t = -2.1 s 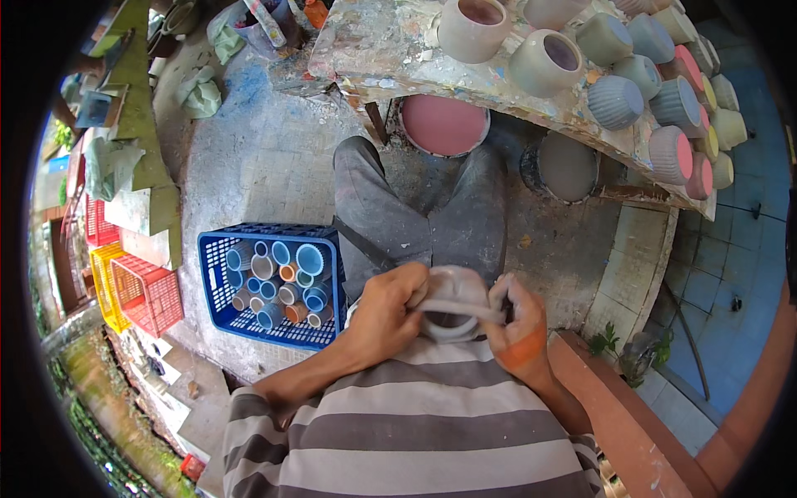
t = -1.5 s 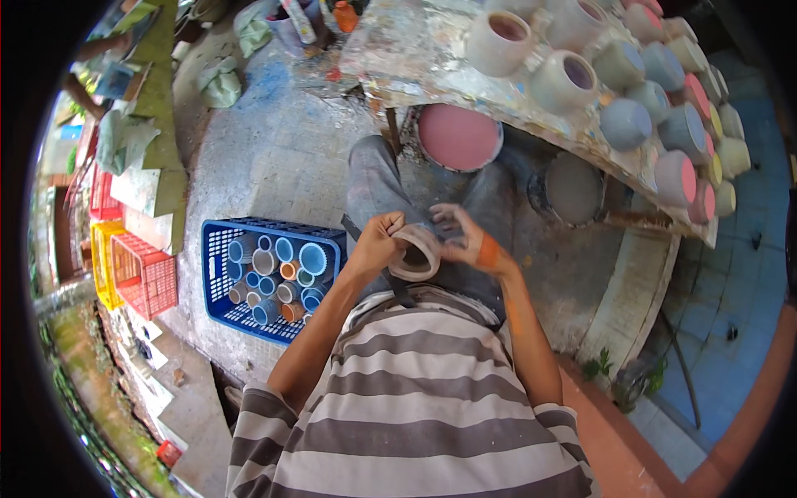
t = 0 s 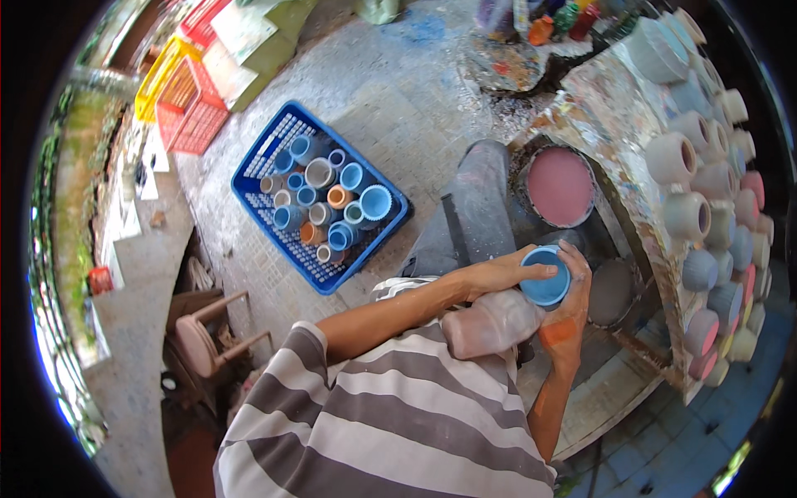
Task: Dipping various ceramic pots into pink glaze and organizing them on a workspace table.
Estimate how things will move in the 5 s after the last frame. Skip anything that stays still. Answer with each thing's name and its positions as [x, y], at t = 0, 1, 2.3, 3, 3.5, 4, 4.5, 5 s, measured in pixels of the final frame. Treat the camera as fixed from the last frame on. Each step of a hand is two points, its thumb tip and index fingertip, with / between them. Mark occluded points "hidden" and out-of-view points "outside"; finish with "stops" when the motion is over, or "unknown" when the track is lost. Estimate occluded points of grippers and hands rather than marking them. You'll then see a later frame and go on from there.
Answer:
smooth translucent silicone mold: [491, 325] [464, 296] [510, 320] [542, 305] [568, 283] [538, 282] [554, 282] [560, 304]
light blue pot: [545, 276] [338, 205] [337, 192] stops
left hand: [551, 264]/[554, 264] [335, 211]/[334, 211] [485, 307]/[510, 275] [547, 284]/[533, 267] [551, 280]/[550, 273] [523, 266]/[525, 258] [535, 283]/[544, 275] [543, 294]/[546, 285]
right hand: [525, 292]/[565, 251] [481, 301]/[498, 277] [546, 307]/[539, 280] [520, 330]/[544, 325] [573, 284]/[577, 292] [541, 293]/[544, 294] [554, 301]/[567, 299] [546, 317]/[585, 298]

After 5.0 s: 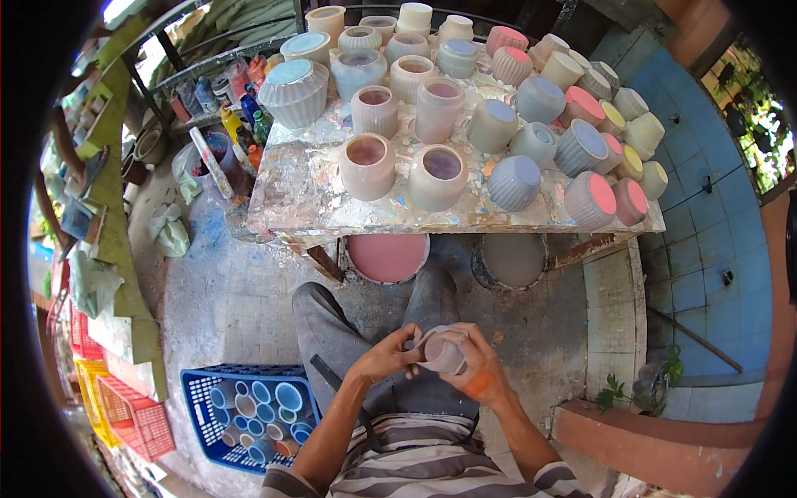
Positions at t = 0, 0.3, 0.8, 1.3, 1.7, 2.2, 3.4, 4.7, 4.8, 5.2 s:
smooth translucent silicone mold: [441, 351] [535, 334] [497, 348] [506, 51] [469, 82] [469, 87] [469, 87] hidden hidden hidden
ribbed translucent silicone mold: [457, 61] [457, 61] [457, 61] [457, 61] [457, 61] [457, 61] [429, 64] [436, 453] [432, 454] [424, 458]
lavender ribbed pot: [460, 50] [460, 50] [460, 50] [460, 50] [460, 50] [460, 50] [438, 54] [445, 430] [441, 431] [433, 433]
left hand: [426, 356]/[422, 347] [405, 303]/[423, 303] [473, 322]/[481, 325] [321, 327]/[301, 307] [322, 325]/[297, 302] [324, 314]/[294, 291] [447, 64]/[421, 37] [441, 473]/[464, 424] [437, 472]/[457, 423] [417, 472]/[430, 446]
right hand: [439, 374]/[444, 333] [509, 352]/[543, 299] [511, 356]/[502, 331] [500, 68]/[519, 40] [464, 100]/[476, 64] [548, 141]/[563, 131] [451, 430]/[448, 424] [476, 451]/[474, 430] [467, 454]/[468, 433] [456, 453]/[460, 443]

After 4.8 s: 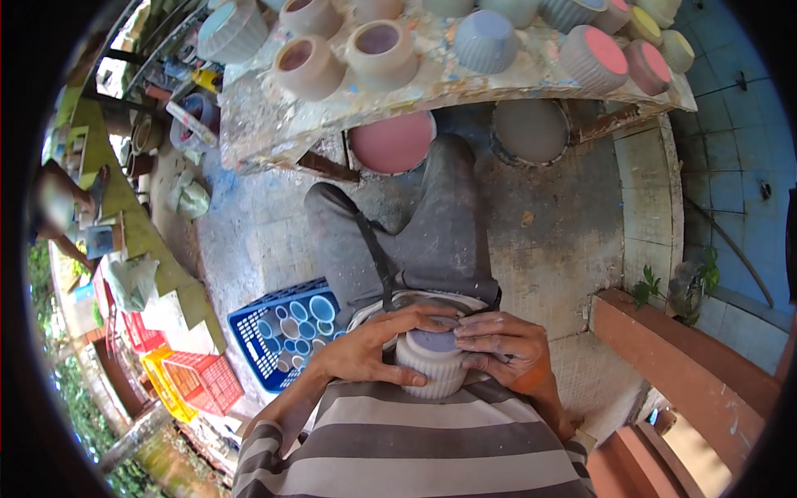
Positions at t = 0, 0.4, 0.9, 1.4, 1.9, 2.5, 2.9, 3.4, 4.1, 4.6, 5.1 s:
ribbed translucent silicone mold: [431, 364] [421, 368] [415, 354] [414, 325] [429, 332] [439, 425] [442, 425] [433, 427] [434, 342] [419, 257] [424, 228]
lavender ribbed pot: [435, 339] [425, 342] hidden hidden hidden [438, 380] [437, 380] [431, 379] [432, 310] hidden hidden
left hand: [424, 388]/[447, 332] [405, 387]/[415, 359] [413, 349]/[413, 334] [385, 313]/[390, 301] [397, 319]/[403, 308] [388, 423]/[391, 415] [388, 435]/[377, 420] [373, 433]/[368, 421] [404, 375]/[383, 349] [382, 259]/[372, 255] [399, 237]/[400, 210]
right hand: [461, 366]/[458, 344] [447, 366]/[448, 355] [440, 328]/[435, 322] [412, 310]/[411, 287] [431, 305]/[427, 305] [476, 402]/[469, 399] [466, 422]/[482, 408] [463, 426]/[480, 404] [452, 385]/[474, 341] [439, 249]/[448, 244] [439, 235]/[442, 227]

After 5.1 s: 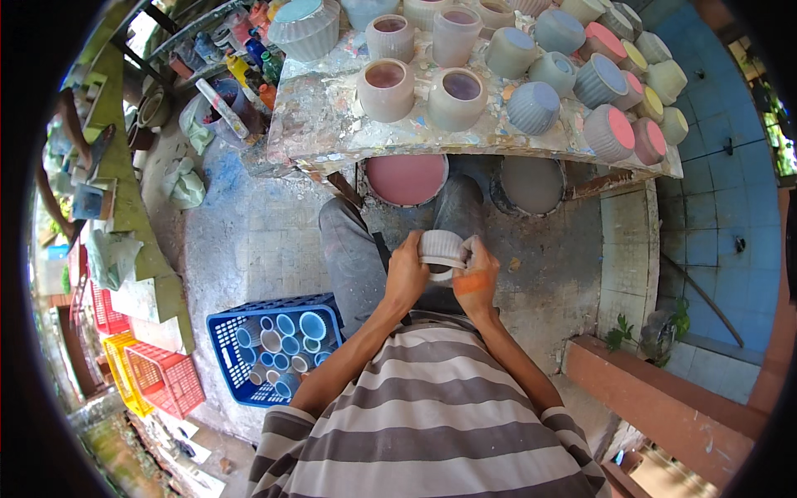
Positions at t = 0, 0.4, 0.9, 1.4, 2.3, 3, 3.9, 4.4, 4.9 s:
ribbed translucent silicone mold: [442, 253] [422, 250] [399, 290] [408, 252] [415, 299] [451, 260] [447, 268] [439, 275] [439, 283]
lavender ribbed pot: hidden hidden [440, 315] [430, 294] [379, 245] [306, 349] [336, 364] [339, 362] [331, 371]
left hand: [418, 258]/[424, 233] [424, 240]/[423, 225] [381, 282]/[393, 275] [414, 244]/[409, 242] [387, 256]/[393, 254] [312, 351]/[308, 352] [342, 368]/[339, 369] [340, 371]/[345, 370] [316, 374]/[317, 373]
right hand: [461, 259]/[466, 253] [420, 269]/[440, 241] [444, 322]/[419, 286] [450, 273]/[421, 275] [418, 283]/[408, 267] [466, 236]/[435, 254] [451, 243]/[440, 264] [445, 253]/[434, 267] [454, 264]/[430, 272]

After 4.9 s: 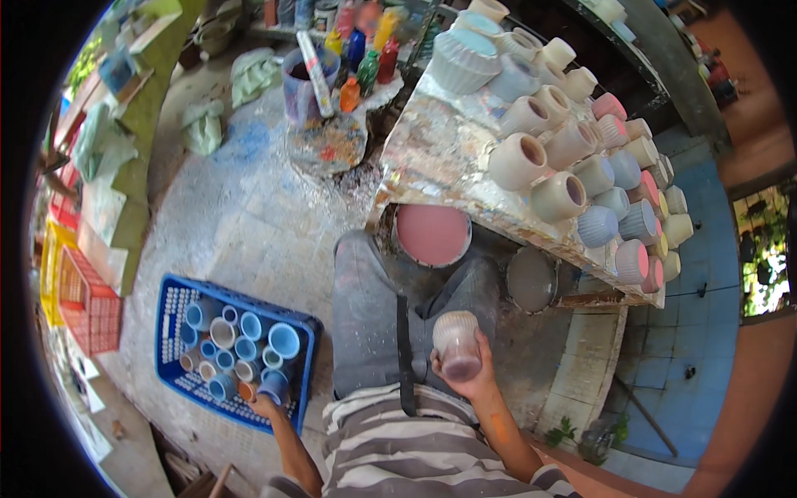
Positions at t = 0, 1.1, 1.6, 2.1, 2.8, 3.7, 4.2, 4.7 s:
ribbed translucent silicone mold: [457, 345] [473, 377] [487, 318] [472, 301] [606, 314] [576, 111] stops
lavender ribbed pot: [274, 388] [302, 386] stops
rounded ribbed translucent silicone mold: [610, 132] [610, 132] [610, 132] [610, 132] [610, 132] [610, 132] [612, 136] [633, 122]
pink ribbed pot: [618, 127] [618, 127] [618, 127] [618, 127] [618, 127] [618, 127] [619, 131] [640, 119]
left hand: [259, 385]/[260, 384] [468, 375]/[470, 356] [470, 304]/[464, 300] [446, 293]/[446, 288] [400, 302]/[401, 281] [373, 299]/[362, 269] stops
right hand: [482, 332]/[449, 333] [475, 347]/[465, 335] [478, 349]/[499, 335] [459, 340]/[490, 311] [595, 324]/[627, 296] [570, 115]/[577, 96] [601, 132]/[622, 119] [619, 136]/[645, 118]

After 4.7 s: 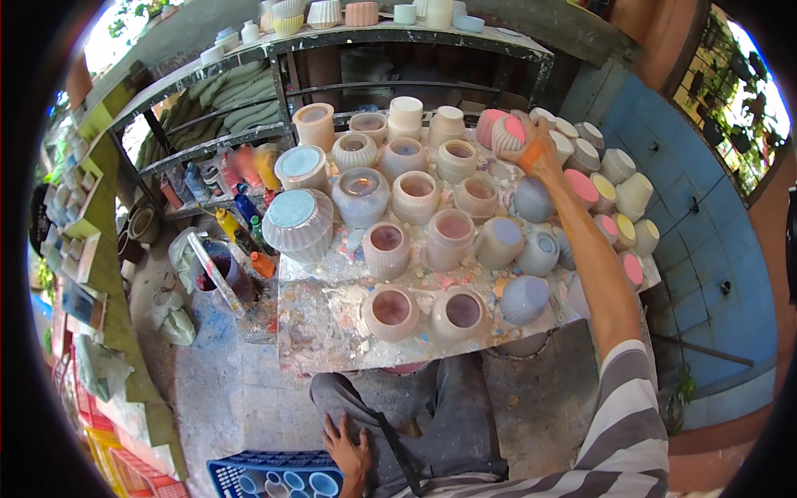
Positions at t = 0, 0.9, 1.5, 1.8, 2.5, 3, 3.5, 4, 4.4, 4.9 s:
rounded ribbed translucent silicone mold: [508, 138] outside outside outside outside outside outside [463, 461] [459, 460] [448, 454]
pink ribbed pot: [514, 128] outside outside [456, 495] [469, 497] outside [456, 497] [432, 457] [418, 451] [418, 468]
left hand: [365, 436]/[345, 418] outside outside outside outside outside outside [386, 467]/[387, 465] [400, 436]/[419, 431] [408, 445]/[421, 441]
right hand: [505, 161]/[522, 117] outside/[462, 486] outside/[461, 487] outside outside outside outside [481, 451]/[488, 457] [471, 453]/[462, 450] [446, 451]/[446, 442]

